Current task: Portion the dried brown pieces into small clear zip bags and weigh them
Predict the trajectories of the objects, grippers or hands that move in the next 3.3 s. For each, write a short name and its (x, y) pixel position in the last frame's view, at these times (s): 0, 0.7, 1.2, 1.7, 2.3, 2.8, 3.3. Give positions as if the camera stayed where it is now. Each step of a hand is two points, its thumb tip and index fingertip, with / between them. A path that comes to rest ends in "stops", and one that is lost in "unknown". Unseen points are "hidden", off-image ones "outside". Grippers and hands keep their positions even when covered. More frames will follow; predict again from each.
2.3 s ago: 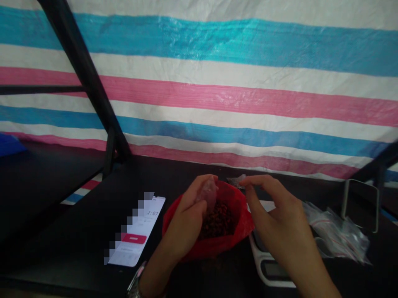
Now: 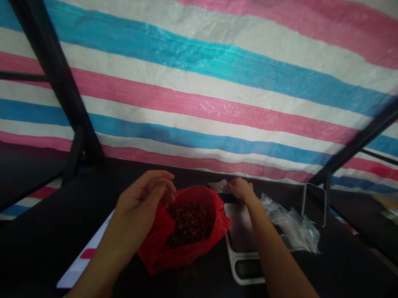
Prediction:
small clear zip bag: (219, 186) (177, 193) (191, 211) (173, 196) (189, 198) (194, 201) (195, 210)
left hand: (172, 179)/(173, 180) (213, 201)/(210, 209) (197, 203)/(197, 218) (181, 179)/(180, 181) (200, 196)/(196, 178) (200, 203)/(202, 183) (196, 212)/(205, 194)
right hand: (228, 182)/(230, 182) (197, 206)/(204, 216) (210, 198)/(214, 207) (199, 208)/(197, 212) (224, 200)/(215, 199) (225, 199)/(217, 194) (204, 208)/(196, 192)

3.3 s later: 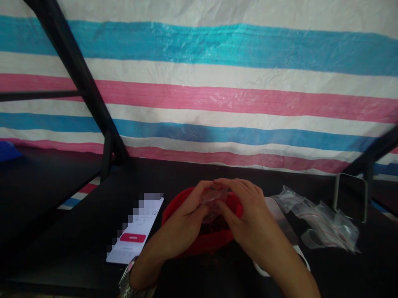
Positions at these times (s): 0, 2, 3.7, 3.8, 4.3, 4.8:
red plastic bag of dried brown pieces: (204, 222) (210, 219) (215, 224) (214, 228) (208, 225) (206, 218)
left hand: (214, 203)/(221, 185) (189, 221)/(178, 212) (180, 234)/(193, 199) (181, 234)/(195, 200) (180, 225)/(195, 200) (240, 227)/(258, 229)
right hand: (221, 199)/(212, 184) (290, 183)/(282, 178) unknown

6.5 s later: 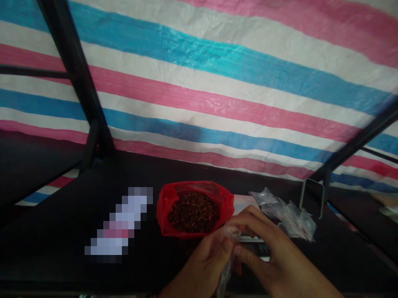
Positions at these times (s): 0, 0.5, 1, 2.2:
small clear zip bag: (227, 255) (232, 258) outside hidden
small clear plastic scoop cup: hidden hidden (284, 230) (285, 274)
left hand: (229, 233)/(237, 229) (240, 236)/(246, 245) outside unknown
right hand: (233, 246)/(227, 243) (263, 241)/(258, 238) (282, 234)/(284, 229) (276, 267)/(260, 246)

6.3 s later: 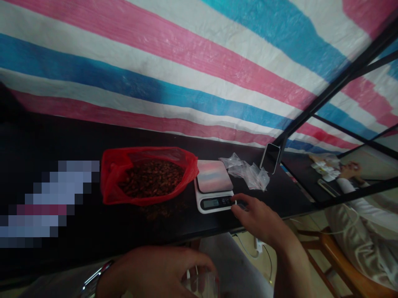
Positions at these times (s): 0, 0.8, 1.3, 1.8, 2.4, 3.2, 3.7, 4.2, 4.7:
small clear zip bag: (202, 283) (173, 255) (151, 234) (132, 228) (108, 219) (148, 186) (139, 189) (120, 218) (107, 202)
small clear plastic scoop cup: (239, 207) (170, 170) (164, 176) (159, 178) (150, 172) (149, 173) (142, 163) (155, 172) (141, 178)
right hand: (233, 205)/(230, 201) (175, 176)/(162, 164) (173, 181)/(155, 173) (171, 180)/(148, 177) (151, 178)/(143, 168) (169, 171)/(130, 170) (160, 165)/(121, 156) (164, 174)/(146, 169) (146, 184)/(123, 184)

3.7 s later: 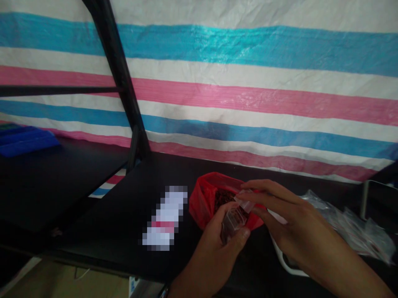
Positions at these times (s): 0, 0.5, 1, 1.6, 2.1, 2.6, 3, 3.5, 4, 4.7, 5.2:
small clear zip bag: (233, 223) (219, 249) (213, 231) (219, 225) (225, 228) (224, 224) (220, 226) (207, 221) (201, 214) (224, 219) (224, 215)
small clear plastic scoop cup: (244, 203) (232, 204) (225, 209) (231, 205) (235, 214) (236, 215) (235, 210) (227, 200) (221, 205) (233, 211) (240, 199)
left hand: (246, 226)/(242, 205) (227, 234)/(223, 225) (220, 215)/(224, 218) (230, 220)/(217, 204) (230, 222)/(226, 205) (231, 220)/(219, 200) (229, 223)/(218, 208) (216, 217)/(203, 205) (214, 212)/(205, 201) (227, 220)/(220, 201) (231, 213)/(220, 197)
right hand: (256, 205)/(232, 196) (241, 207)/(223, 199) (229, 216)/(212, 212) (240, 207)/(226, 198) (240, 218)/(221, 214) (246, 217)/(226, 216) (241, 211)/(222, 200) (237, 202)/(222, 196) (224, 211)/(207, 206) (239, 215)/(220, 207) (247, 201)/(228, 194)

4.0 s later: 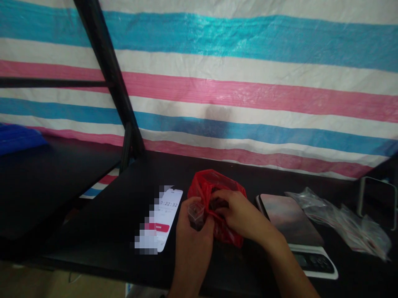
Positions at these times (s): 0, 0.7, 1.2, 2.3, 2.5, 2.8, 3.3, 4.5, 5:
small clear zip bag: (197, 215) (220, 219) (221, 215) (188, 207) (199, 211) (205, 211) (197, 211) (243, 206) (295, 221)
small clear plastic scoop cup: (218, 205) (230, 212) (238, 200) (215, 199) (223, 193) (211, 202) (218, 191) hidden (225, 198)
left hand: (210, 213)/(201, 201) (224, 220)/(217, 201) (228, 213)/(216, 197) (200, 203)/(191, 190) (207, 206)/(199, 192) (212, 207)/(204, 193) (206, 206)/(198, 194) (246, 222)/(240, 190) (257, 215)/(262, 201)
right hand: (221, 211)/(203, 206) (236, 216)/(216, 208) (244, 201)/(225, 194) (222, 203)/(214, 195) (227, 199)/(219, 190) (223, 203)/(201, 202) (223, 194)/(215, 187) (252, 209)/(247, 207) (311, 206)/(301, 209)

